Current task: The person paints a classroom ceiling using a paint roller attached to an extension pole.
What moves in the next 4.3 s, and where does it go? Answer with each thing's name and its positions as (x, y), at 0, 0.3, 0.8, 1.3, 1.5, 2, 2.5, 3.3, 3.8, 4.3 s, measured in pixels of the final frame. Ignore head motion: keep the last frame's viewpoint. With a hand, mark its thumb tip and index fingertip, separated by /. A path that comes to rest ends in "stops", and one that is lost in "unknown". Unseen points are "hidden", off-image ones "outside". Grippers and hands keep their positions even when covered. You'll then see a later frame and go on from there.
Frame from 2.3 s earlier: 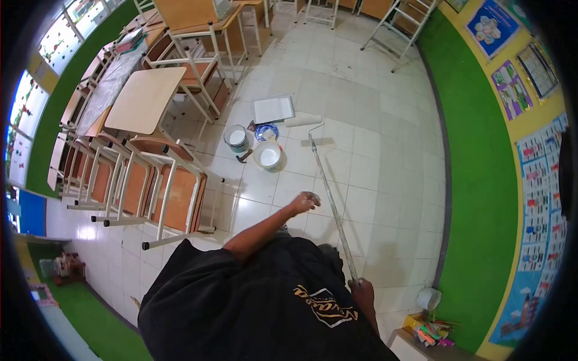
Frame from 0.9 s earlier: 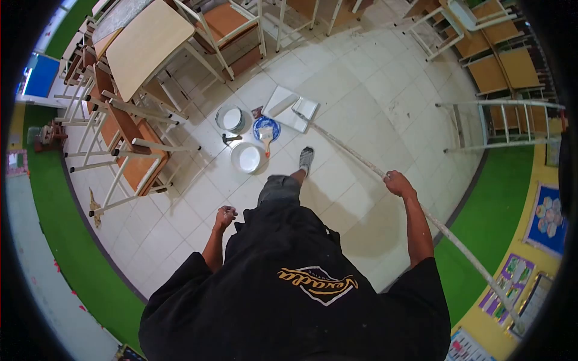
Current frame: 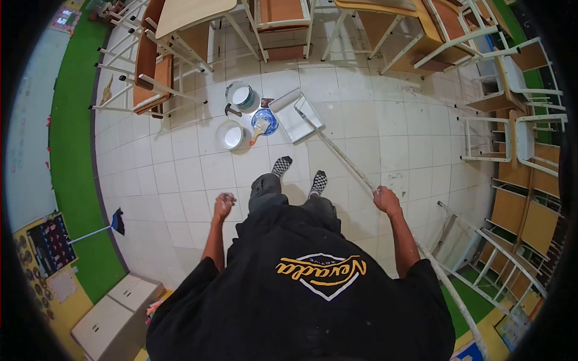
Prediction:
paint roller on long extension pole: (365, 180) (372, 195) (360, 195) (339, 170) (337, 165) (336, 159) (338, 154) (335, 148) (336, 152) (337, 157)
left hand: (229, 196)/(232, 197) (259, 226)/(260, 228) (260, 224)/(261, 222) (292, 165)/(294, 165) (296, 146)/(301, 145) (299, 137)/(301, 137) stops
right hand: (375, 192)/(379, 193) (392, 217)/(397, 214) (376, 216)/(379, 219) (364, 208)/(368, 212) (365, 210)/(370, 215) (366, 204)/(370, 211) (368, 196)/(373, 204) (362, 183)/(370, 191) (362, 189)/(367, 196) (362, 198)/(368, 206)

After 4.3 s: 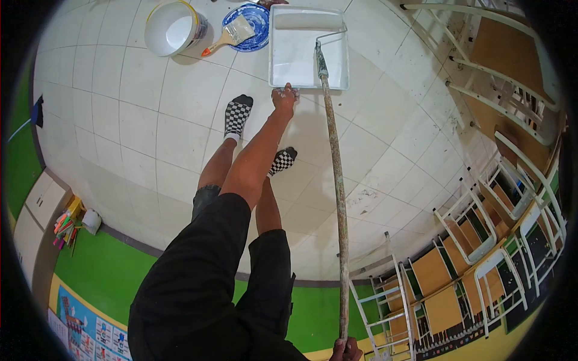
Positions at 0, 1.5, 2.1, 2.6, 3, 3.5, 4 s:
paint roller on long extension pole: (340, 199) (258, 311) (123, 272) (48, 197) hidden hidden hidden
left hand: (289, 85)/(288, 85) (135, 146)/(134, 140) (37, 152)/(38, 144) unknown
right hand: (340, 339)/(340, 349) outside (114, 299)/(116, 293) (43, 221)/(51, 218) unknown

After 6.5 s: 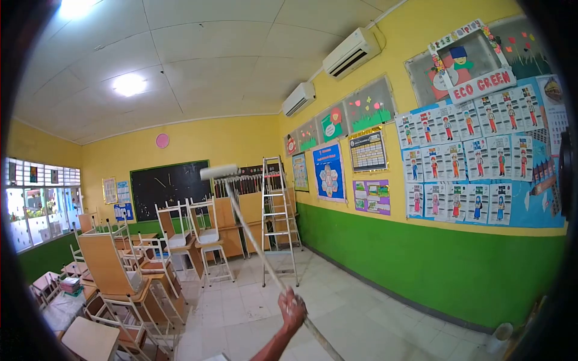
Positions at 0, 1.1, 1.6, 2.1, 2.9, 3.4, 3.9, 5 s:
paint roller on long extension pole: hidden hidden hidden (458, 111) (486, 111) (479, 109) (449, 114) (429, 124)

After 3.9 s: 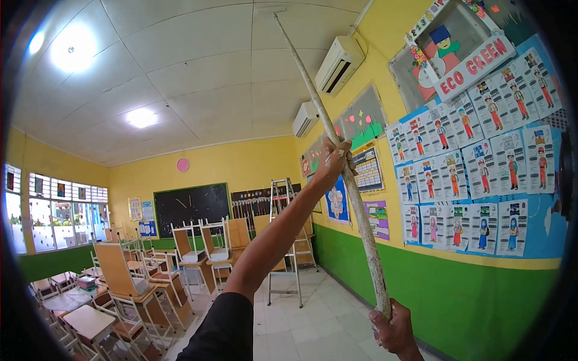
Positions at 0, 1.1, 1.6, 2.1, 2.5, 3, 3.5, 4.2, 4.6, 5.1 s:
paint roller on long extension pole: (327, 124) (338, 141) (391, 136) (360, 142) (315, 149) (306, 148) (347, 132) (340, 131) (306, 150) (290, 153)
left hand: (351, 140)/(344, 143) (356, 164)/(348, 158) (409, 163)/(396, 153) (370, 162)/(363, 155) (325, 164)/(323, 160) (319, 163)/(317, 160) (364, 158)/(357, 151) (355, 156)/(349, 146) (320, 162)/(318, 157) (303, 163)/(302, 161)
right hand: (371, 313)/(376, 314) (373, 267)/(374, 268) (434, 271)/(430, 274) (395, 259)/(395, 260) (340, 250)/(342, 250) (332, 256)/(334, 257) (389, 299)/(388, 297) (380, 305)/(382, 304) (334, 271)/(336, 271) (311, 246)/(314, 250)

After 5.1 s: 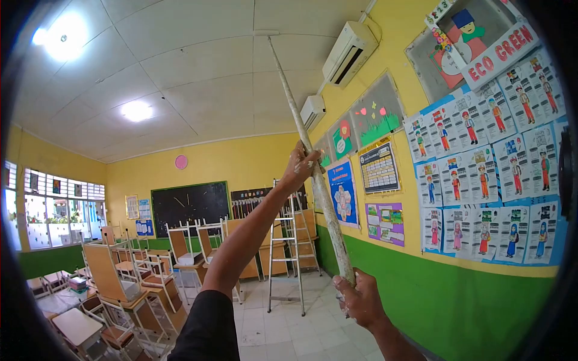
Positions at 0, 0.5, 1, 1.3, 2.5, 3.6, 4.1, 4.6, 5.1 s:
paint roller on long extension pole: (303, 133) (337, 131) (428, 115) (470, 109) (460, 125) (420, 118) (474, 115) (505, 116) (509, 116)
left hand: (320, 151)/(319, 148) (353, 150)/(348, 147) (435, 144)/(422, 139) (474, 143)/(460, 133) (462, 150)/(452, 138) (413, 134)/(405, 134) (471, 135)/(462, 133) (509, 137)/(498, 130) (514, 139)/(504, 129)
right hand: (337, 281)/(340, 285) (376, 270)/(378, 272) (471, 270)/(466, 268) (509, 266)/(502, 265) (490, 263)/(487, 264) (459, 218)/(458, 227) (510, 232)/(505, 235) (534, 243)/(532, 246) (534, 246)/(533, 248)

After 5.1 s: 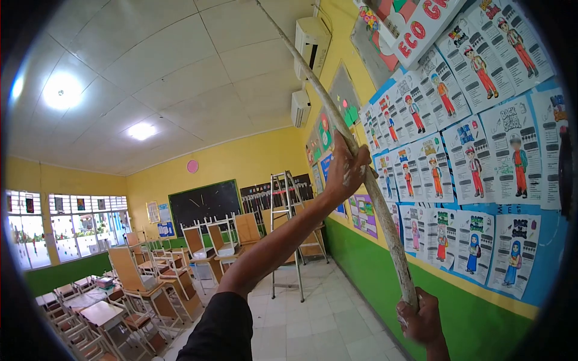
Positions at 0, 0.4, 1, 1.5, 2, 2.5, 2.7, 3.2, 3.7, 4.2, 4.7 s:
paint roller on long extension pole: (338, 120) (323, 136) (297, 144) (311, 141) (361, 115) (383, 103) (374, 112) (331, 136) (328, 130) (388, 110) (422, 102)
left hand: (366, 147)/(355, 134) (344, 154)/(338, 140) (313, 157)/(309, 154) (331, 158)/(322, 152) (386, 141)/(369, 132) (408, 135)/(390, 124) (400, 140)/(384, 130) (351, 152)/(346, 144) (346, 144)/(342, 139) (404, 129)/(391, 117) (442, 126)/(426, 109)
right hand: (399, 307)/(402, 306) (370, 285)/(373, 284) (329, 247)/(331, 248) (352, 257)/(354, 259) (424, 282)/(424, 284) (442, 287)/(441, 282) (429, 282)/(429, 271) (373, 258)/(375, 258) (370, 238)/(373, 243) (446, 251)/(446, 250) (481, 260)/(478, 260)

